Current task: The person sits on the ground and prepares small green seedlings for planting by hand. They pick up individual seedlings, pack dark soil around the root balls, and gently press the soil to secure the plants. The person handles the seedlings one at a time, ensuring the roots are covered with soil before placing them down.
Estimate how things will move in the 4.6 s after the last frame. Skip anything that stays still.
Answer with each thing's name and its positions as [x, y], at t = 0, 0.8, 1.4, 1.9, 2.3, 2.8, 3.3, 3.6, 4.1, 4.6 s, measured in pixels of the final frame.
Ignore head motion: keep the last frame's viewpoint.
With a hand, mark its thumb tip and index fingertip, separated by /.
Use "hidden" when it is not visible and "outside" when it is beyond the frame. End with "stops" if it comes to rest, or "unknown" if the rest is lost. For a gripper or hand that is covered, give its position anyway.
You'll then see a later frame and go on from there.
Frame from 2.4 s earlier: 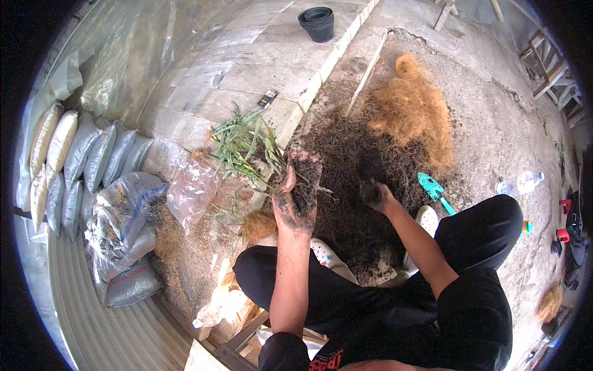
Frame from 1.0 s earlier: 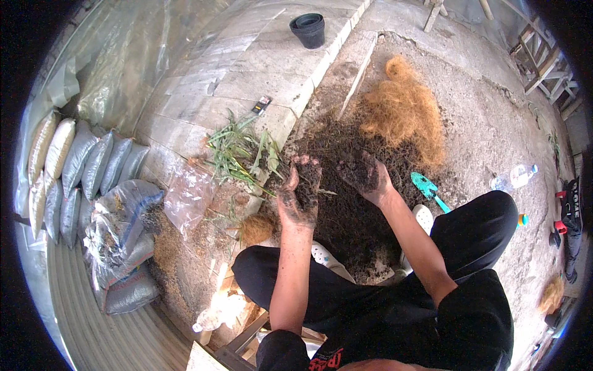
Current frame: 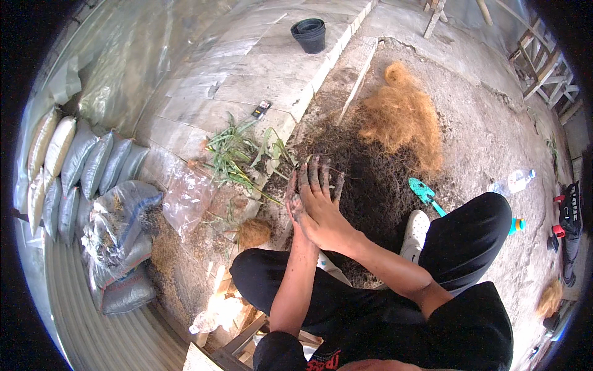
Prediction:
green seedling with soil root ball: [298, 181] [282, 179] [306, 187] [336, 197] [363, 203] [356, 210] [332, 206] [333, 212] [328, 206] [334, 206]
left hand: [290, 190]/[305, 165] [268, 183]/[284, 169] [300, 170]/[308, 166] [338, 184]/[342, 191] [370, 202]/[372, 212] [355, 196]/[353, 206] [324, 191]/[341, 188] [329, 199]/[341, 199] [318, 192]/[335, 184] [325, 193]/[340, 191]
right hand: [295, 206]/[306, 172] [289, 251]/[289, 194] [332, 206]/[325, 169] [352, 169]/[338, 179] [359, 183]/[347, 180] [352, 178]/[347, 181] [355, 236]/[336, 222] [354, 238]/[339, 229] [349, 234]/[331, 222] [356, 234]/[345, 230]

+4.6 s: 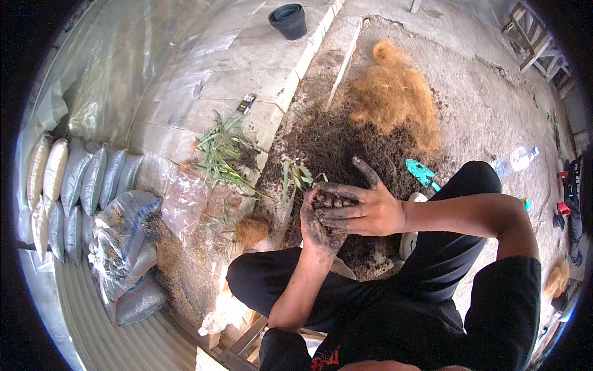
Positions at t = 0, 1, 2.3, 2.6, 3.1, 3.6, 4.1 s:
green seedling with soil root ball: [322, 202] [318, 197] [264, 217] [265, 209] [265, 201] [271, 200] [276, 196]
left hand: [312, 189]/[327, 187] [298, 191]/[318, 183] [235, 184]/[253, 195] [243, 182]/[256, 193] [234, 187]/[260, 182] [247, 183]/[264, 181] [253, 179]/[267, 178]
right hand: [348, 231]/[335, 227] [346, 230]/[332, 224] [346, 195]/[353, 185] [344, 196]/[353, 188] [351, 206]/[359, 198] [357, 185]/[367, 191] [361, 147]/[348, 152]

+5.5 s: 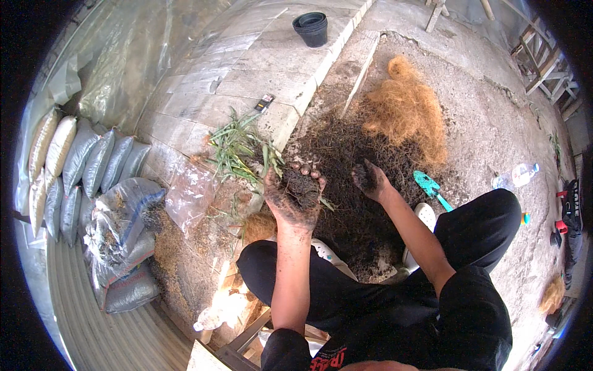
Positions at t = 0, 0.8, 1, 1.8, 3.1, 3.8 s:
green seedling with soil root ball: [299, 185] [299, 185] [298, 184] [311, 184] [315, 180] [318, 184]
left hand: [274, 168]/[293, 168] [271, 168]/[295, 167] [270, 168]/[296, 167] [284, 170]/[308, 158] [295, 164]/[317, 146] [301, 164]/[321, 154]
right hand: [364, 160]/[354, 163] [347, 166]/[340, 164] [345, 162]/[337, 163] [350, 137]/[320, 142] [322, 181]/[304, 156] [327, 186]/[314, 163]

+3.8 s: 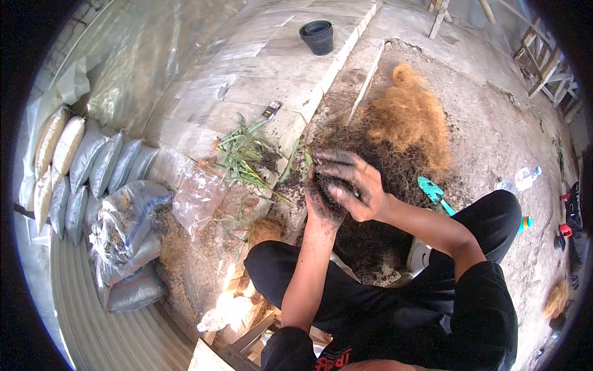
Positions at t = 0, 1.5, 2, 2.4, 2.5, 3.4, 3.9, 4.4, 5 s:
green seedling with soil root ball: [326, 185] [334, 176] [355, 194] [360, 185] [361, 183] [342, 183] [331, 183] [288, 183] [273, 184]
left hand: [309, 167]/[329, 158] [339, 164]/[338, 168] [362, 180]/[364, 187] [367, 172]/[369, 185] [354, 162]/[366, 182] [326, 157]/[340, 173] [308, 155]/[319, 154] [269, 160]/[277, 162] [250, 167]/[258, 162]
right hand: [334, 187]/[323, 164] [357, 151]/[341, 147] [350, 130]/[333, 132] [365, 84]/[364, 93] [365, 82]/[367, 92] [364, 126]/[336, 137] [341, 167]/[324, 170] [324, 203]/[328, 213] [340, 175]/[339, 180]

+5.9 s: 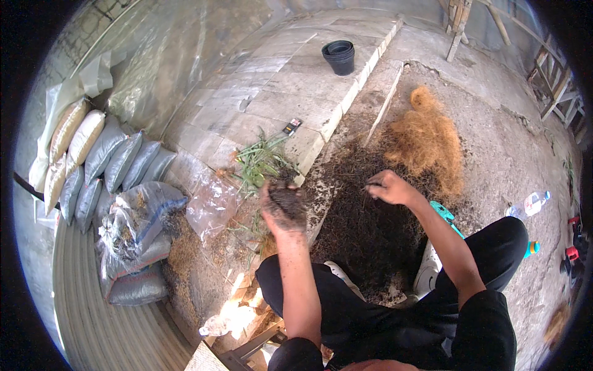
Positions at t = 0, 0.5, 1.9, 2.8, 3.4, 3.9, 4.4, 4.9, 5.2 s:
green seedling with soil root ball: [286, 200] [293, 197] [344, 191] [339, 191] [320, 193] [318, 199] [321, 202] stops
left hand: [265, 182]/[272, 180] [276, 178]/[285, 178] [331, 175]/[333, 177] [328, 172]/[315, 175] [299, 175]/[311, 171] [306, 181]/[316, 183] stops
right hand: [370, 187]/[371, 189] [381, 134]/[378, 119] [357, 173]/[339, 176] [353, 177]/[338, 179] [340, 206]/[346, 199] [341, 220]/[325, 208] [336, 220]/[323, 205] [337, 217]/[328, 204] [336, 222]/[320, 206]

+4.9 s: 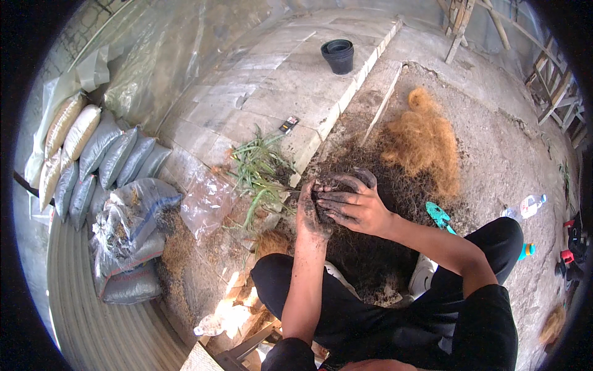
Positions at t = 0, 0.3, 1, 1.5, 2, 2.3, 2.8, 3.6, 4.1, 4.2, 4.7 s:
green seedling with soil root ball: [322, 201] [320, 202] [320, 204] [307, 205] [308, 212] [303, 207] [314, 208] [318, 208] [316, 208] [314, 208] [304, 203]
left hand: [309, 182]/[319, 181] [306, 183]/[316, 183] [311, 186]/[324, 186] [289, 184]/[293, 193] [294, 189]/[302, 191] [294, 192]/[309, 183] [304, 190]/[315, 190] [307, 180]/[310, 187] [307, 182]/[309, 195] [306, 183]/[310, 194] [298, 186]/[314, 172]
right hand: [334, 217]/[325, 204] [333, 222]/[318, 206] [336, 228]/[325, 220] [328, 223]/[322, 199] [322, 240]/[307, 210] [316, 231]/[296, 215] [330, 227]/[316, 216] [343, 213]/[335, 186] [327, 220]/[323, 205] [327, 218]/[323, 202] [306, 225]/[296, 200]

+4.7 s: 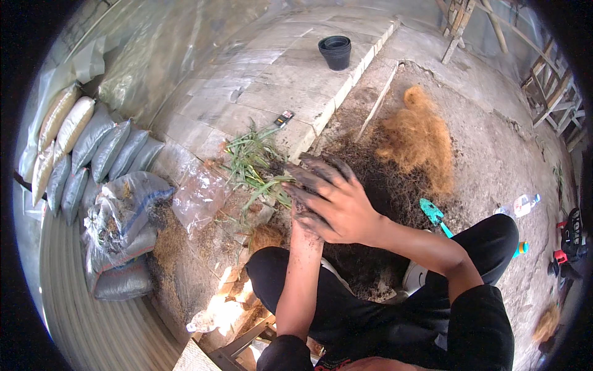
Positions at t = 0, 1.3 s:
green seedling with soil root ball: [304, 193] [326, 195]
right hand: [306, 214]/[297, 189] [328, 185]/[339, 150]

